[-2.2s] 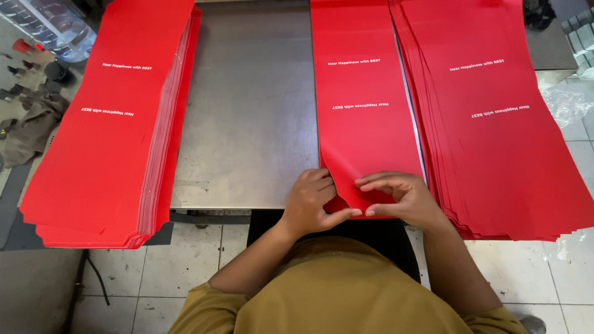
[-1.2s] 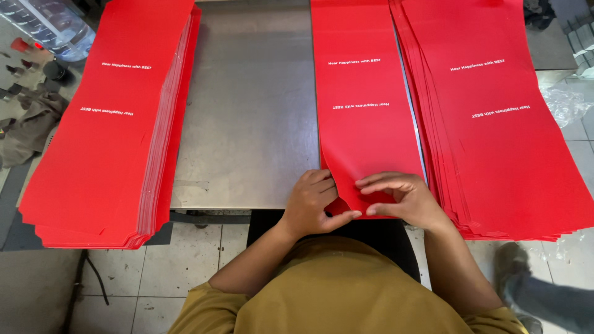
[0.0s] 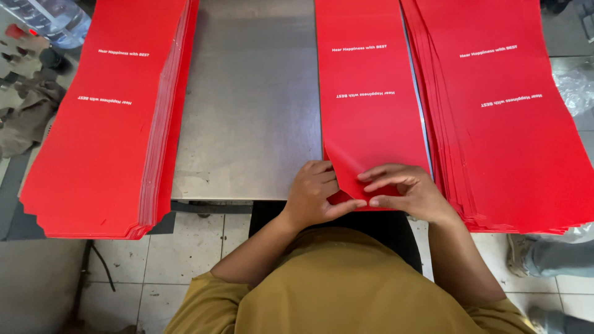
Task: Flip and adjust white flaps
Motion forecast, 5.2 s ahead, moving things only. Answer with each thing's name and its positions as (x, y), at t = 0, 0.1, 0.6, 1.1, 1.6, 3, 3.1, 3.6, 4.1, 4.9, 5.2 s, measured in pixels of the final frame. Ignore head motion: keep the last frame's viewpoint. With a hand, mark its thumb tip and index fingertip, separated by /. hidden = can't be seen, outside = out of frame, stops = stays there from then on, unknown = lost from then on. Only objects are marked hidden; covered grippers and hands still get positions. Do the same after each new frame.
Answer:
red paper sheet with white back: (368, 79) (368, 82) (368, 94) (369, 101) (369, 100) (357, 79) (378, 100) (377, 90) (371, 61) (370, 51) (371, 48)
left hand: (362, 202)/(348, 185) (363, 202)/(349, 185) (363, 204)/(349, 187) (361, 204)/(348, 187) (364, 205)/(347, 189) (361, 197)/(364, 171) (363, 197)/(366, 166) (344, 182)/(345, 147) (350, 176)/(345, 145) (349, 176)/(346, 145) (350, 177)/(349, 148)
right hand: (369, 205)/(365, 190) (370, 204)/(367, 192) (370, 197)/(369, 193) (375, 205)/(368, 191) (369, 196)/(371, 190) (400, 193)/(404, 206) (450, 193)/(461, 194) (400, 194)/(398, 196) (384, 161)/(381, 155) (392, 165)/(383, 158) (392, 166)/(383, 162)

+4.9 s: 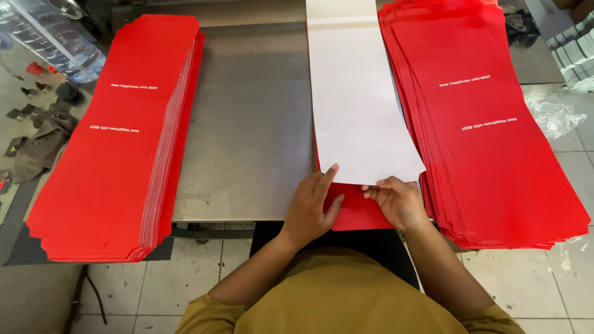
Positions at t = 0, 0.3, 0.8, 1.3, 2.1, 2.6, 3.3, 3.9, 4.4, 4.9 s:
right hand: (383, 186)/(374, 179) (383, 187)/(374, 183) (382, 186)/(375, 183) (383, 186)/(377, 177) (380, 187)/(375, 176) (388, 173)/(371, 176) (385, 170)/(372, 183) stops

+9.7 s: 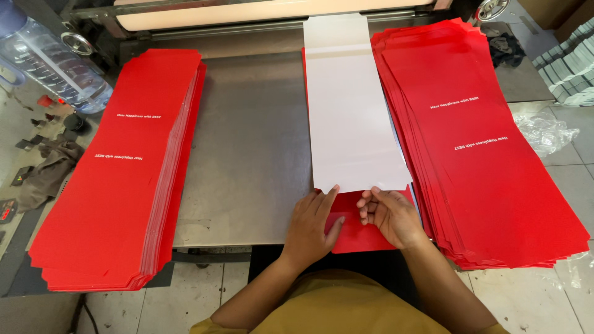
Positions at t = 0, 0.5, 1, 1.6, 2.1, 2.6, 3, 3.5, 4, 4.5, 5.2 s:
red paper sheet with white back: (349, 96) (349, 96) (348, 96) (345, 97) (335, 113) (335, 113) (335, 113) (335, 113) hidden hidden hidden
red paper sheet with white back: (354, 226) (354, 226) (354, 226) (354, 226) (354, 226) (354, 226) (354, 226) (352, 153) (350, 146) (350, 147) (345, 141)
left hand: (342, 217)/(338, 188) (342, 218)/(338, 188) (342, 218)/(338, 188) (342, 217)/(338, 188) (343, 218)/(337, 189) (338, 217)/(335, 192) (327, 212)/(328, 192) (327, 211)/(326, 192) (331, 224)/(324, 216) (344, 230)/(343, 220) (342, 224)/(345, 207)
right hand: (376, 189)/(364, 195) (377, 189)/(364, 195) (377, 189)/(364, 195) (376, 187)/(362, 192) (375, 190)/(361, 187) (383, 195)/(373, 187) (392, 195)/(392, 183) (356, 257)/(353, 212) (387, 213)/(388, 217) (351, 245)/(351, 201) (388, 235)/(387, 216)

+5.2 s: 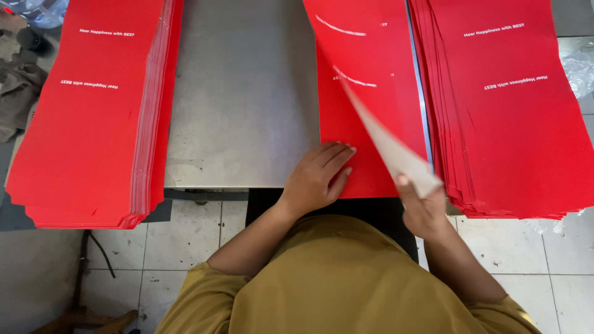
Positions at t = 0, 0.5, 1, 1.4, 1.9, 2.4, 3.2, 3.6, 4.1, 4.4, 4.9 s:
red paper sheet with white back: (362, 70) (386, 106) (412, 130) (411, 118) (401, 104) (400, 58) outside outside outside outside outside
left hand: (352, 168)/(356, 150) (341, 162)/(340, 128) (342, 162)/(339, 131) (337, 159)/(351, 139) (334, 154)/(340, 137) (333, 153)/(329, 124) (336, 153)/(347, 141) (339, 154)/(351, 141) (344, 151)/(357, 146) stops
right hand: (400, 181)/(402, 161) (392, 185)/(393, 177) (387, 174)/(388, 150) (380, 175)/(374, 164) (370, 197)/(396, 176) (388, 154)/(371, 148) (386, 146)/(369, 137) (385, 148)/(372, 139) (382, 144)/(369, 135) stops

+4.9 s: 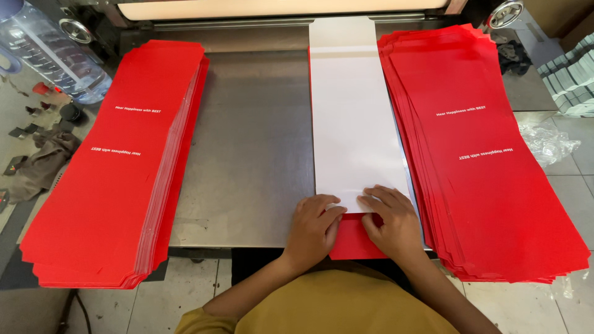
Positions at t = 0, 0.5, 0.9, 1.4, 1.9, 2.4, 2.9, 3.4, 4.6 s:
red paper sheet with white back: (353, 107) (352, 106) (351, 107) (352, 106) (354, 106) (354, 106) (354, 106) (355, 102) (343, 99)
left hand: (338, 215)/(346, 211) (337, 215)/(346, 210) (337, 216)/(346, 211) (336, 215)/(346, 211) (336, 215)/(346, 211) (336, 215)/(346, 211) (335, 214)/(346, 210) (334, 212)/(343, 204) (322, 210)/(322, 188)
right hand: (369, 209)/(359, 199) (370, 208)/(359, 197) (368, 208)/(359, 197) (367, 209)/(359, 198) (366, 210)/(359, 199) (366, 210)/(360, 200) (365, 211)/(360, 202) (368, 201)/(366, 203) (353, 259)/(354, 237)

